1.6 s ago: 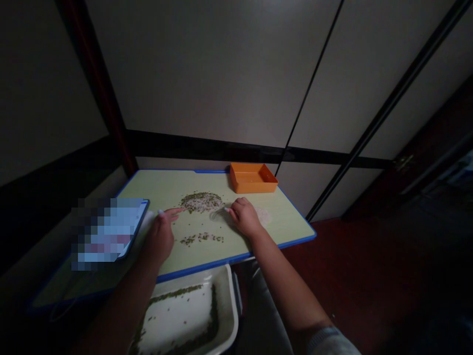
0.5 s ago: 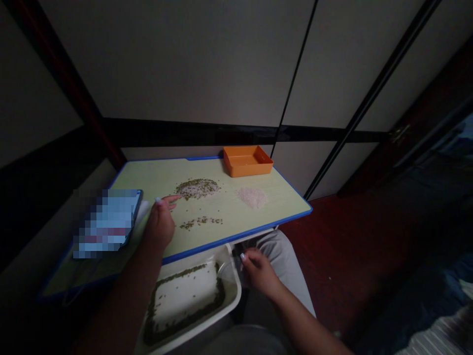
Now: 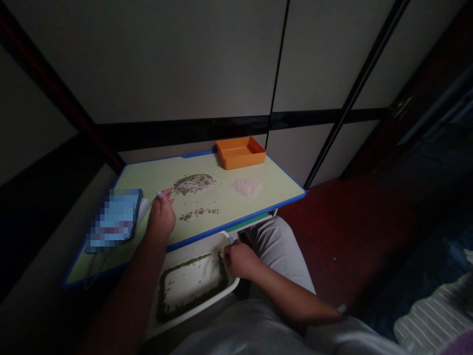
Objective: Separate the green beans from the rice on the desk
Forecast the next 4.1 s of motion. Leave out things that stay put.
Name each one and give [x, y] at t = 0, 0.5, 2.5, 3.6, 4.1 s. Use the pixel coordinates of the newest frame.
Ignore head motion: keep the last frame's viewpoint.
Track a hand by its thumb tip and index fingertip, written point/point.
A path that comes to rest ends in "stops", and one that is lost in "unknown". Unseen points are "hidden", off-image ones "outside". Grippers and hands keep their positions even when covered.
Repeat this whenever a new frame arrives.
clear plastic scraper: [221, 258] hidden [193, 180] [188, 185] [189, 189]
left hand: [160, 192]/[173, 189] [169, 184]/[176, 185] [165, 199]/[171, 197] [165, 196]/[174, 196] [163, 194]/[171, 195]
right hand: [224, 257]/[225, 260] [232, 264]/[230, 258] [196, 174]/[201, 174] [194, 185]/[199, 186] [194, 187]/[201, 188]

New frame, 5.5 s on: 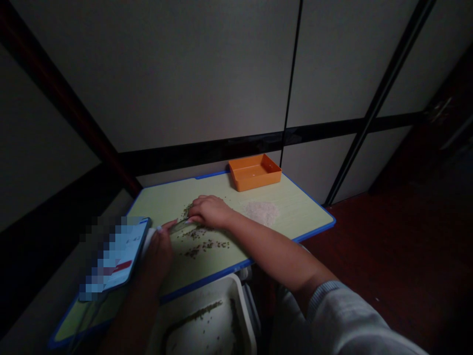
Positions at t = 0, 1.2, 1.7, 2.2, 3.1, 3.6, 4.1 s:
clear plastic scraper: [183, 227] [186, 240] hidden hidden [199, 241] [206, 234] [216, 201]
mixed green beans and rice: [191, 219] [202, 210] [204, 209] [206, 208] [198, 213] [201, 215] [204, 210]
left hand: [163, 227]/[178, 223] [160, 227]/[179, 223] [149, 228]/[173, 220] unknown
right hand: [185, 222]/[192, 219] [186, 245]/[186, 229] unknown

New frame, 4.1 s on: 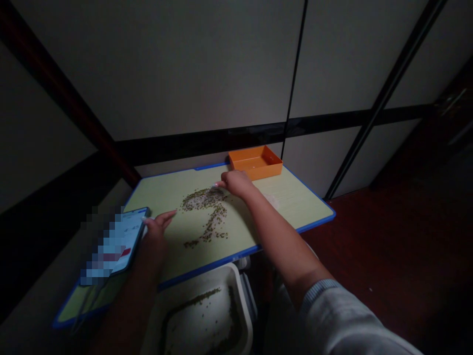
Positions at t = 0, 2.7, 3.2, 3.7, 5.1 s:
clear plastic scraper: [215, 192] [204, 210] [206, 209] [225, 199] [237, 225]
right hand: [213, 183]/[223, 184] [208, 205]/[219, 207] [213, 202]/[221, 207] [232, 195]/[238, 203] [247, 218]/[244, 221]

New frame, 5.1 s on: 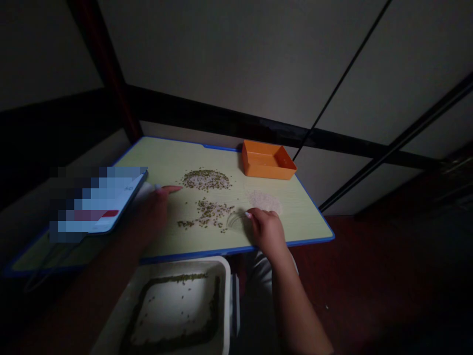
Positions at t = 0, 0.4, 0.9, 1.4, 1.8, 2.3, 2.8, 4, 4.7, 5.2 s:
clear plastic scraper: [237, 219] [234, 225] [234, 226] [235, 223] [235, 224] [236, 225] [234, 227] [234, 234] [231, 227] [236, 222]
right hand: [250, 215]/[245, 217] [249, 221]/[244, 223] [248, 221]/[242, 224] [250, 219]/[244, 223] [249, 220]/[242, 222] [248, 220]/[243, 224] [249, 223]/[242, 227] [249, 231]/[244, 234] [244, 224]/[240, 226] [251, 220]/[248, 223]

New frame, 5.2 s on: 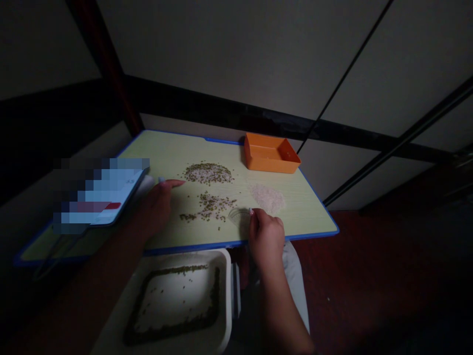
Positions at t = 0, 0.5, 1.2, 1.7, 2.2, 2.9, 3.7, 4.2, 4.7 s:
clear plastic scraper: [239, 215] [228, 216] [233, 219] [231, 220] [227, 221] [224, 221] [223, 217] [220, 220] [212, 222]
right hand: [254, 213]/[250, 216] [241, 212]/[236, 214] [247, 215]/[242, 218] [246, 217]/[241, 219] [240, 218]/[235, 220] [237, 218]/[232, 220] [235, 214]/[231, 218] [233, 216]/[230, 219] [224, 215]/[223, 217]

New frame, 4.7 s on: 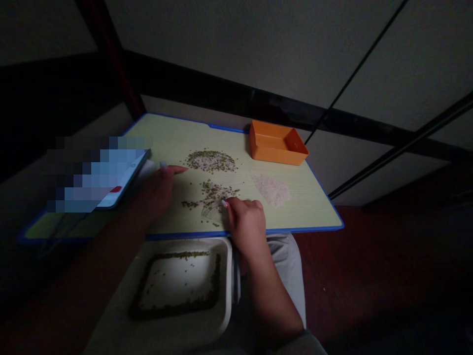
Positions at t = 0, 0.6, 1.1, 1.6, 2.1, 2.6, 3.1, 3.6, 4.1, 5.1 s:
clear plastic scraper: [214, 210] [209, 212] [201, 219] [250, 205] [242, 196] [220, 199] [235, 185] [231, 182] [234, 187] [243, 192]
left hand: [167, 166]/[184, 171] [167, 166]/[185, 170] [166, 165]/[184, 170] [166, 166]/[184, 170] [168, 169]/[183, 170] [166, 176]/[181, 169] [169, 177]/[182, 169] [168, 171]/[182, 170] [164, 170]/[183, 173] [165, 167]/[184, 172]
right hand: [226, 204]/[225, 206] [222, 206]/[222, 208] [213, 213]/[212, 217] [264, 203]/[262, 211] [254, 197]/[254, 203] [222, 196]/[226, 203] [242, 179]/[244, 185] [240, 182]/[242, 190] [241, 184]/[242, 193] [254, 190]/[253, 196]

